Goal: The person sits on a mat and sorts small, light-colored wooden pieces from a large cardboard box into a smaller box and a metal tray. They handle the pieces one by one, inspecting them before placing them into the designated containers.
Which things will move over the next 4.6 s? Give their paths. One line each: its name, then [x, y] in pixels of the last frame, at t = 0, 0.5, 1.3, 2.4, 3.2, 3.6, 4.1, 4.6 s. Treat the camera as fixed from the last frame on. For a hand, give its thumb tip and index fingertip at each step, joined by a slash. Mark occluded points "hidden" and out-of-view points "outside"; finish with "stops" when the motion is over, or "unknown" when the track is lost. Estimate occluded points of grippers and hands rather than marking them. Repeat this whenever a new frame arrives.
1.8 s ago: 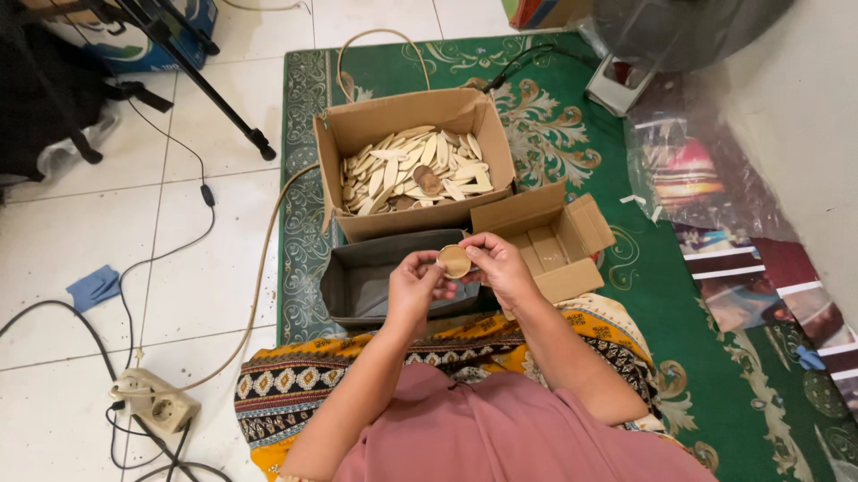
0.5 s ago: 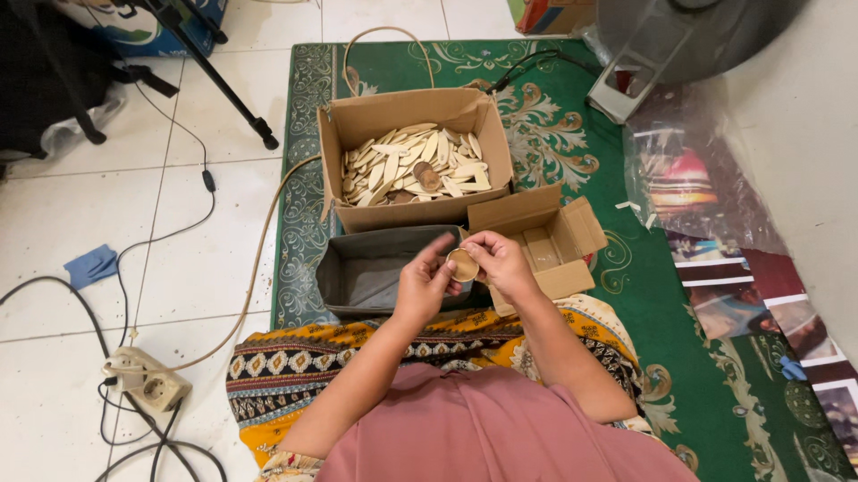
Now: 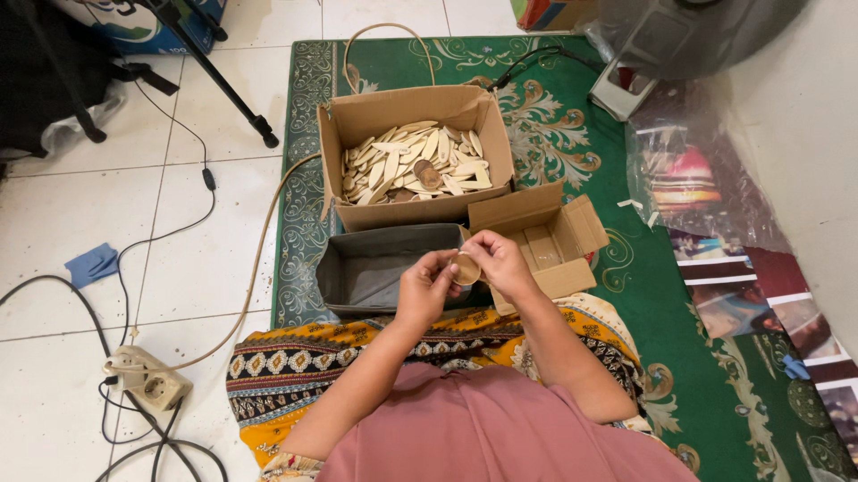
round wooden disc: [465, 269] [467, 274] [459, 271] [457, 271] [453, 278] [448, 281] [504, 250] hidden
left hand: [452, 266]/[454, 252] [447, 261]/[456, 260] [443, 264]/[443, 254] [444, 267]/[443, 257] [444, 265]/[443, 258] [445, 274]/[432, 257] [418, 272]/[421, 264] [406, 265]/[412, 262]
right hand: [467, 245]/[463, 246] [460, 251]/[461, 244] [456, 255]/[455, 247] [458, 247]/[465, 246] [450, 256]/[451, 253] [442, 271]/[441, 261] [506, 252]/[508, 240] [444, 162]/[436, 163]

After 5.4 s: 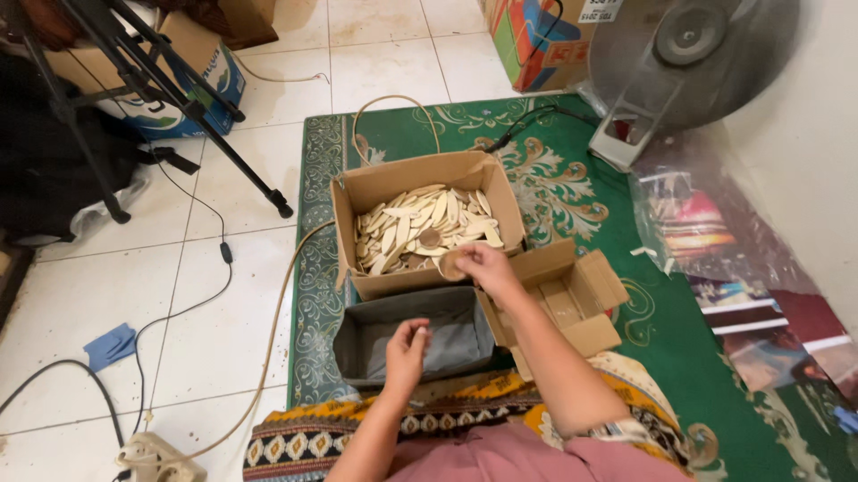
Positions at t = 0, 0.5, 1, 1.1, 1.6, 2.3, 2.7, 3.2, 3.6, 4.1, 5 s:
round wooden disc: [453, 265] [464, 328] [471, 318] [472, 321] [475, 333] [477, 341] [476, 340] [472, 339] [470, 337] [469, 331] [477, 333]
left hand: [422, 332]/[428, 324] [448, 327]/[445, 318] [457, 316]/[455, 307] [450, 315]/[458, 310] [459, 326]/[464, 313] [460, 331]/[469, 319] [457, 333]/[469, 323] [445, 322]/[462, 313] [453, 318]/[462, 323] [449, 315]/[457, 315] [460, 326]/[466, 321]
right hand: [457, 261]/[458, 250] [471, 317]/[468, 309] [486, 303]/[477, 295] [483, 305]/[477, 296] [479, 313]/[478, 308] [478, 317]/[476, 314] [480, 312]/[474, 310] [479, 324]/[469, 312] [484, 317]/[476, 309] stops

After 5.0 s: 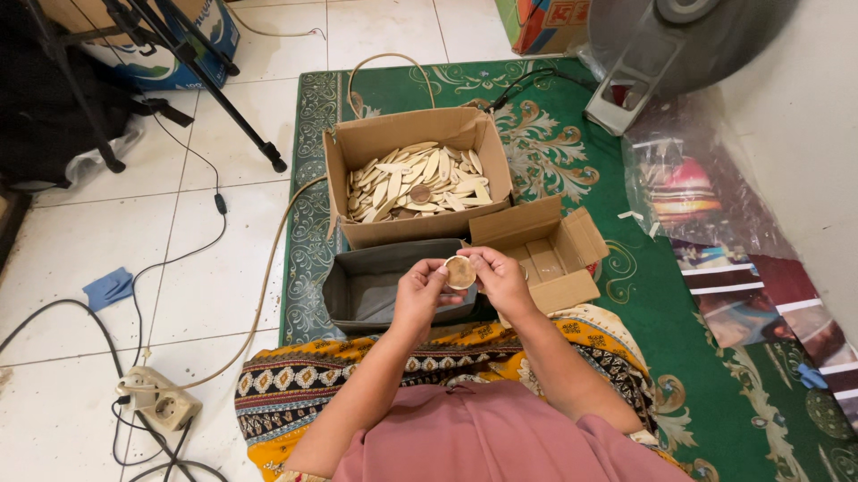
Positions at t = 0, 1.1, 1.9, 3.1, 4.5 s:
right hand: [473, 258]/[459, 250] [465, 263]/[454, 249] [464, 264]/[453, 250] [470, 258]/[456, 246] [459, 281]/[456, 245]

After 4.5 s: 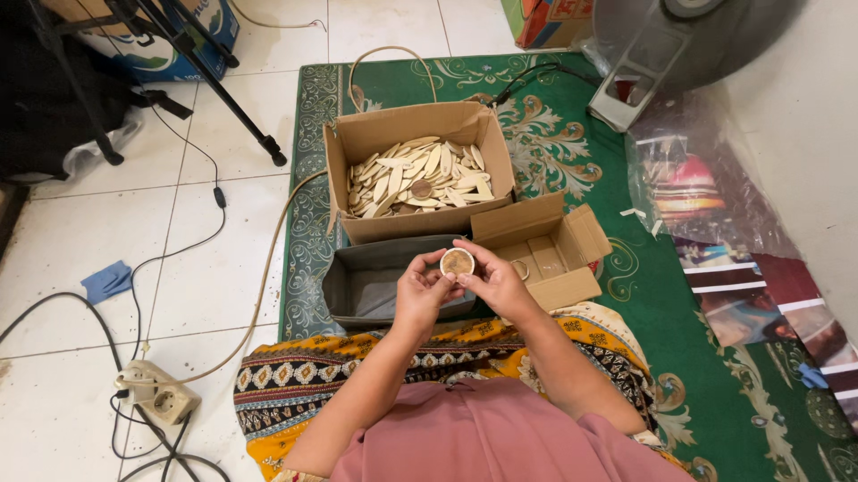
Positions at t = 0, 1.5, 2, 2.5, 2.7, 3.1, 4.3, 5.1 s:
round wooden disc: [457, 264] [505, 254] [503, 273] hidden hidden hidden hidden hidden
round wooden disc: [421, 189] [421, 189] [421, 189] [417, 183] [419, 192] [434, 185] [459, 248] [462, 256]
left hand: [451, 275]/[445, 252] [424, 274]/[426, 263] [408, 276]/[416, 269] [404, 274]/[411, 271] [404, 273]/[411, 271] [408, 276]/[415, 269] [449, 257]/[449, 245] [449, 262]/[450, 241]
right hand: [460, 276]/[457, 240] [512, 251]/[509, 241] [512, 217]/[512, 219] [415, 192]/[418, 168] [419, 197]/[420, 184] [441, 188]/[443, 173] [476, 241]/[467, 230] [473, 247]/[469, 239]

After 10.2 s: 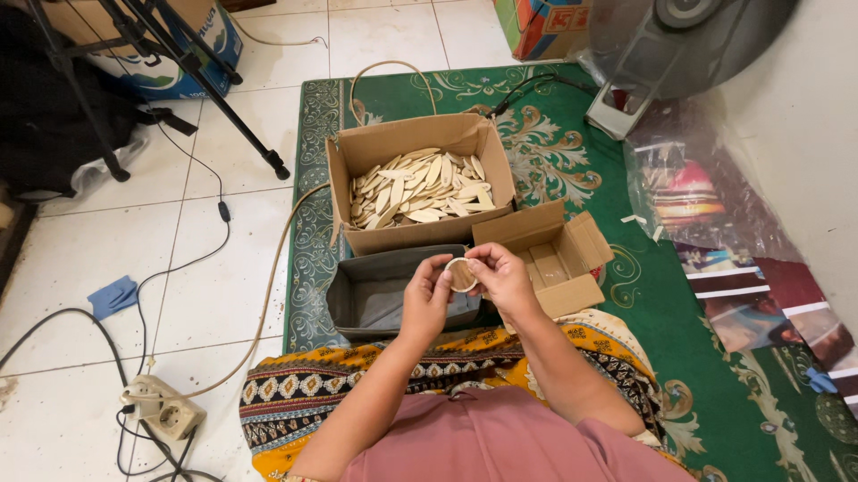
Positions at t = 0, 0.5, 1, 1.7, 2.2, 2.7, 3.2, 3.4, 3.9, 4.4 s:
round wooden disc: [461, 274] [453, 272] [452, 270] [493, 257] [504, 273] stops
pale oval wooden piece: hidden hidden hidden hidden hidden hidden [451, 190] [448, 219] [454, 249] [452, 256]
left hand: [445, 273]/[450, 257] [442, 271]/[443, 254] [450, 277]/[441, 251] [441, 294]/[423, 262] [410, 295]/[415, 284] [406, 291]/[412, 287] [409, 286]/[416, 281] [414, 263]/[418, 248] [433, 263]/[434, 245] [425, 263]/[428, 252]
right hand: [469, 262]/[466, 253] [463, 268]/[462, 254] [464, 267]/[464, 254] [498, 255]/[501, 246] [489, 192]/[485, 189] [464, 218]/[460, 220] [454, 205]/[453, 185] [454, 232]/[448, 208] [471, 252]/[465, 230] [475, 253]/[472, 255]

